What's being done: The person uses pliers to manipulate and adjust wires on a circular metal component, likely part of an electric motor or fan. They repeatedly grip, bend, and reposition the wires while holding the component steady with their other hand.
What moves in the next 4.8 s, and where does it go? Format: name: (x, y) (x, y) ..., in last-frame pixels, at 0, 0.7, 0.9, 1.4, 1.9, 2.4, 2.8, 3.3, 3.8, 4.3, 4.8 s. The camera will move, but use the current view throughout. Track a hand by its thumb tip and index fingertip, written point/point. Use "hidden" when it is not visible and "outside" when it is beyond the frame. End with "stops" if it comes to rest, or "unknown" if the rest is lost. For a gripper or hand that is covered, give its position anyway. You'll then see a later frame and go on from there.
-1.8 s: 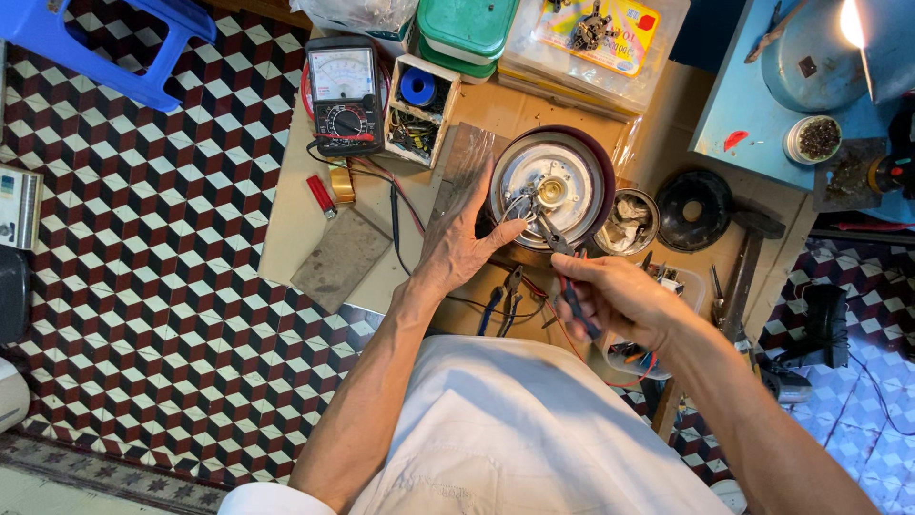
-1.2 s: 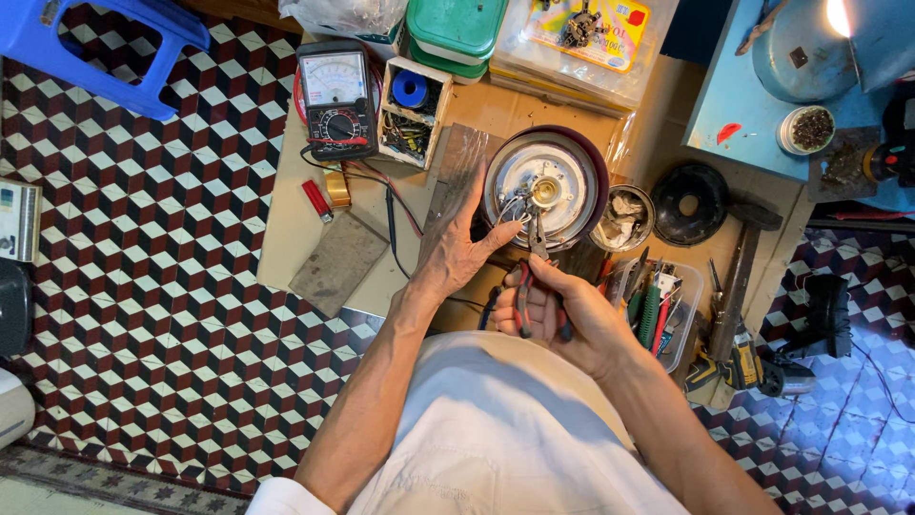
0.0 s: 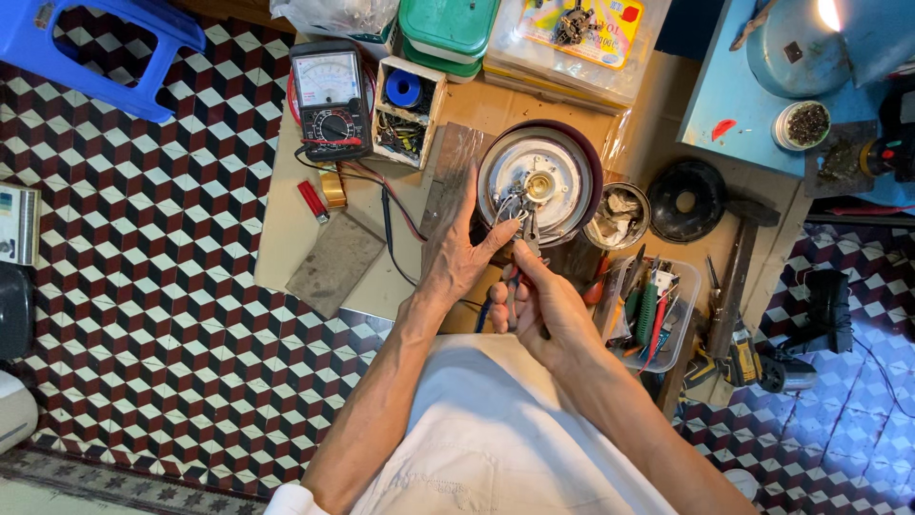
red and black needle-nose pliers: (526, 262) (558, 272) (571, 265) (579, 262) (519, 262) (566, 264) (532, 264) (557, 283) (648, 289) (628, 239) (566, 308)
round maroon appliance with metal base and wires: (539, 183) (543, 187) (544, 187) (547, 189) (538, 183) (541, 188) (538, 187) (539, 188) (543, 173) (562, 171) (523, 190)
left hand: (514, 227)/(465, 163) (517, 230)/(471, 161) (515, 230)/(475, 158) (516, 230)/(479, 153) (511, 226)/(465, 163) (513, 230)/(473, 157) (513, 228)/(471, 157) (508, 228)/(471, 157) (491, 177)/(489, 147) (505, 170)/(516, 136) (514, 135)/(547, 106)
right hand: (524, 247)/(515, 276) (555, 264)/(538, 296) (565, 256)/(562, 295) (562, 260)/(576, 287) (514, 253)/(498, 276) (563, 254)/(560, 289) (526, 257)/(516, 286) (552, 283)/(536, 306) (634, 284)/(607, 289) (605, 228)/(598, 232) (558, 311)/(537, 317)

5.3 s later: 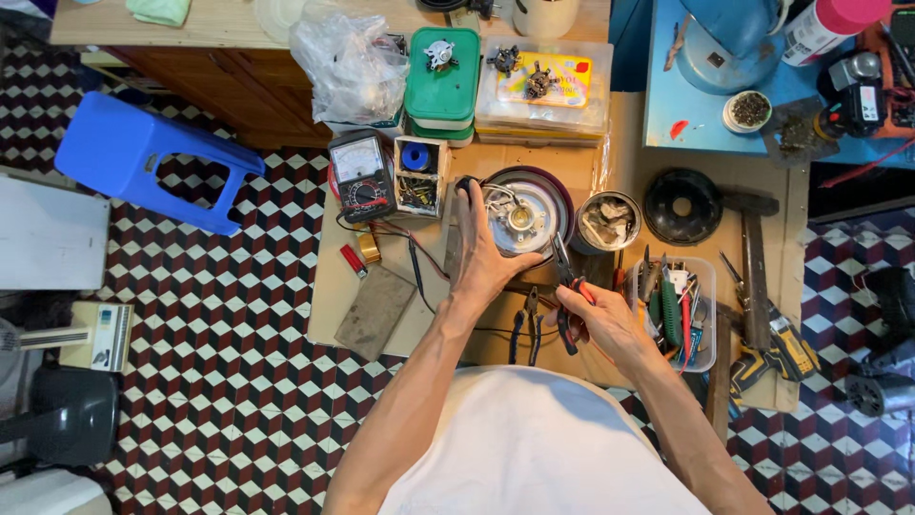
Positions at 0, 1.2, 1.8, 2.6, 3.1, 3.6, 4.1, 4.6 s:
red and black needle-nose pliers: (572, 286) (583, 266) (568, 269) (569, 260) (561, 262) (548, 273) (570, 254) (534, 276)
right hand: (564, 290)/(558, 309) (579, 265)/(589, 289) (563, 269)/(567, 295) (561, 258)/(566, 287) (554, 263)/(564, 287) (546, 271)/(540, 294) (567, 256)/(578, 277) (531, 269)/(518, 288)

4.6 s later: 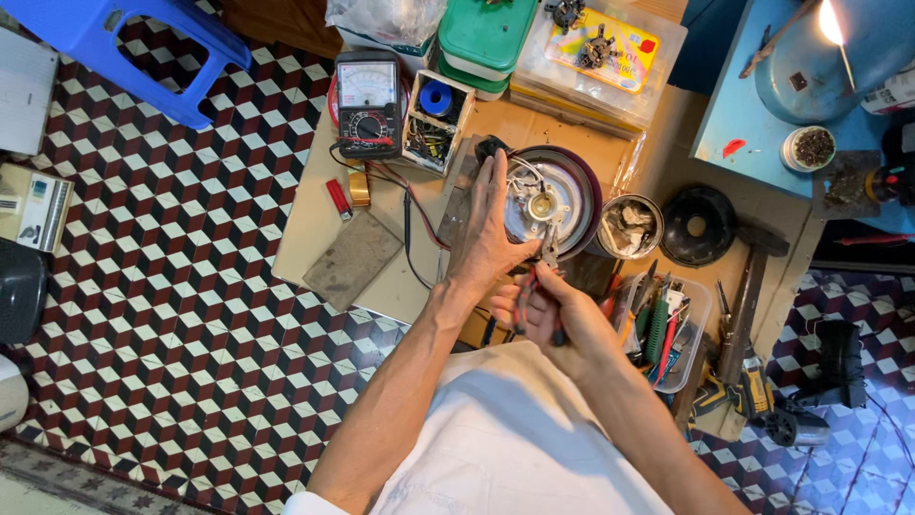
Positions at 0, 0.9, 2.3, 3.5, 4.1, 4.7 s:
red and black needle-nose pliers: (545, 273) (546, 273) (574, 270) (577, 274) (593, 270) (547, 282)
right hand: (544, 265)/(524, 283) (537, 262)/(527, 285) (569, 268)/(557, 303) (579, 272)/(568, 298) (583, 284)/(596, 303) (536, 274)/(533, 296)

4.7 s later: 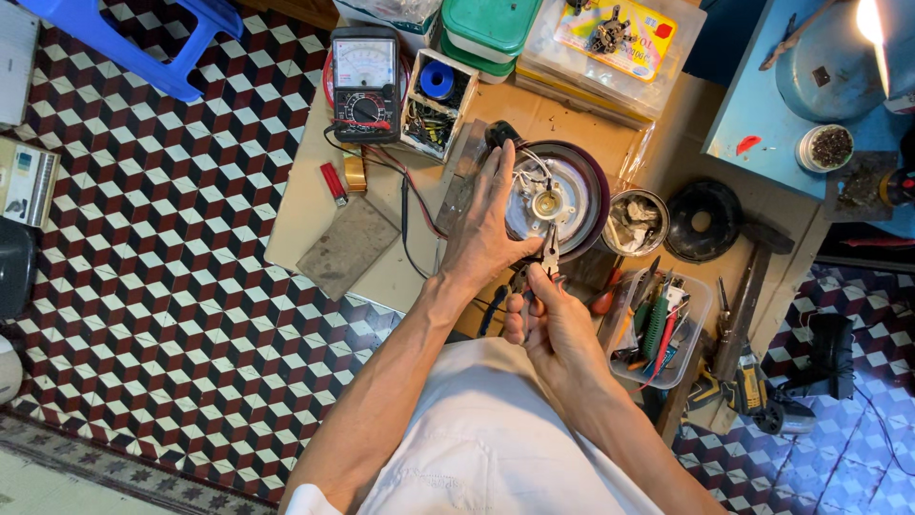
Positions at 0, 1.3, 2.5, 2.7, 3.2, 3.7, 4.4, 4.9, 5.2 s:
red and black needle-nose pliers: (548, 276) (595, 266) (555, 274) (539, 275) (545, 280) (629, 287) (609, 269) (596, 260) (604, 251)
round maroon appliance with metal base and wires: (550, 200) (546, 200) (546, 199) (546, 200) (552, 205) (550, 191) (539, 193) (557, 180) (553, 181)
left hand: (539, 244)/(506, 141) (544, 249)/(503, 143) (540, 245)/(500, 142) (535, 242)/(498, 143) (536, 247)/(513, 140) (498, 192)/(486, 154) (548, 234)/(523, 176) (542, 225)/(552, 149) (555, 229)/(552, 156)
right hand: (537, 267)/(532, 289) (594, 267)/(591, 295) (549, 267)/(538, 295) (536, 259)/(521, 283) (543, 281)/(524, 296) (618, 296)/(596, 302) (595, 274)/(585, 297) (592, 267)/(586, 281) (605, 252)/(597, 271)

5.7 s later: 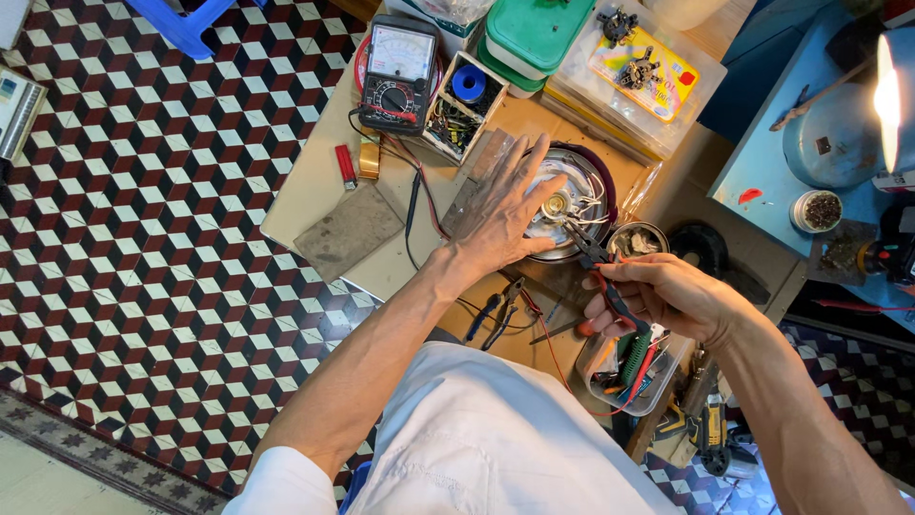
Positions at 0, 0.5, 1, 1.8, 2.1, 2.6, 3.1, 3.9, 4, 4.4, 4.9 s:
red and black needle-nose pliers: (603, 266) (603, 266) (541, 270) (600, 269) (554, 273) (569, 279) (597, 271) (560, 277) (569, 278) (599, 275) (538, 273)
left hand: (553, 247)/(567, 175) (552, 248)/(568, 179) (543, 246)/(566, 180) (550, 250)/(565, 182) (542, 251)/(563, 181) (544, 254)/(561, 181) (544, 252)/(563, 182) (543, 251)/(560, 173) (545, 251)/(560, 175) (551, 237)/(560, 182) (542, 226)/(549, 191)
right hand: (610, 263)/(596, 281) (608, 262)/(596, 286) (543, 271)/(518, 278) (605, 265)/(593, 290) (557, 270)/(537, 281) (572, 281)/(546, 299) (596, 265)/(581, 287) (561, 279)/(530, 295) (569, 276)/(541, 299) (600, 269)/(592, 293) (538, 265)/(520, 278)

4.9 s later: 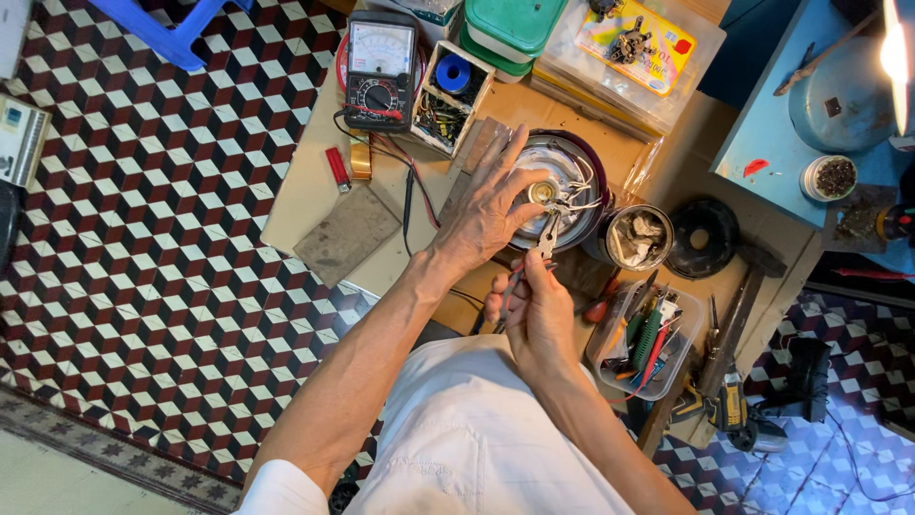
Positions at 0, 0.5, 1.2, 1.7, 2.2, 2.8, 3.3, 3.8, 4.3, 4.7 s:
red and black needle-nose pliers: (538, 265) (525, 271) (547, 277) (528, 265) (561, 270) (574, 270) (527, 267) (527, 271) (570, 269) (578, 266)
round maroon appliance with metal base and wires: (546, 190) (542, 204) (528, 203) stops
left hand: (540, 216)/(543, 179) (548, 212)/(524, 124) (541, 200)/(519, 128) (542, 193)/(522, 129) (540, 195)/(523, 131) (543, 201)/(529, 134) stops
right hand: (538, 257)/(519, 271) (528, 265)/(505, 274) (552, 269)/(524, 288) (529, 260)/(503, 271) (563, 264)/(548, 282) (566, 269)/(570, 293) (520, 264)/(502, 277) (527, 269)/(503, 275) (572, 265)/(556, 293) (573, 264)/(573, 288)

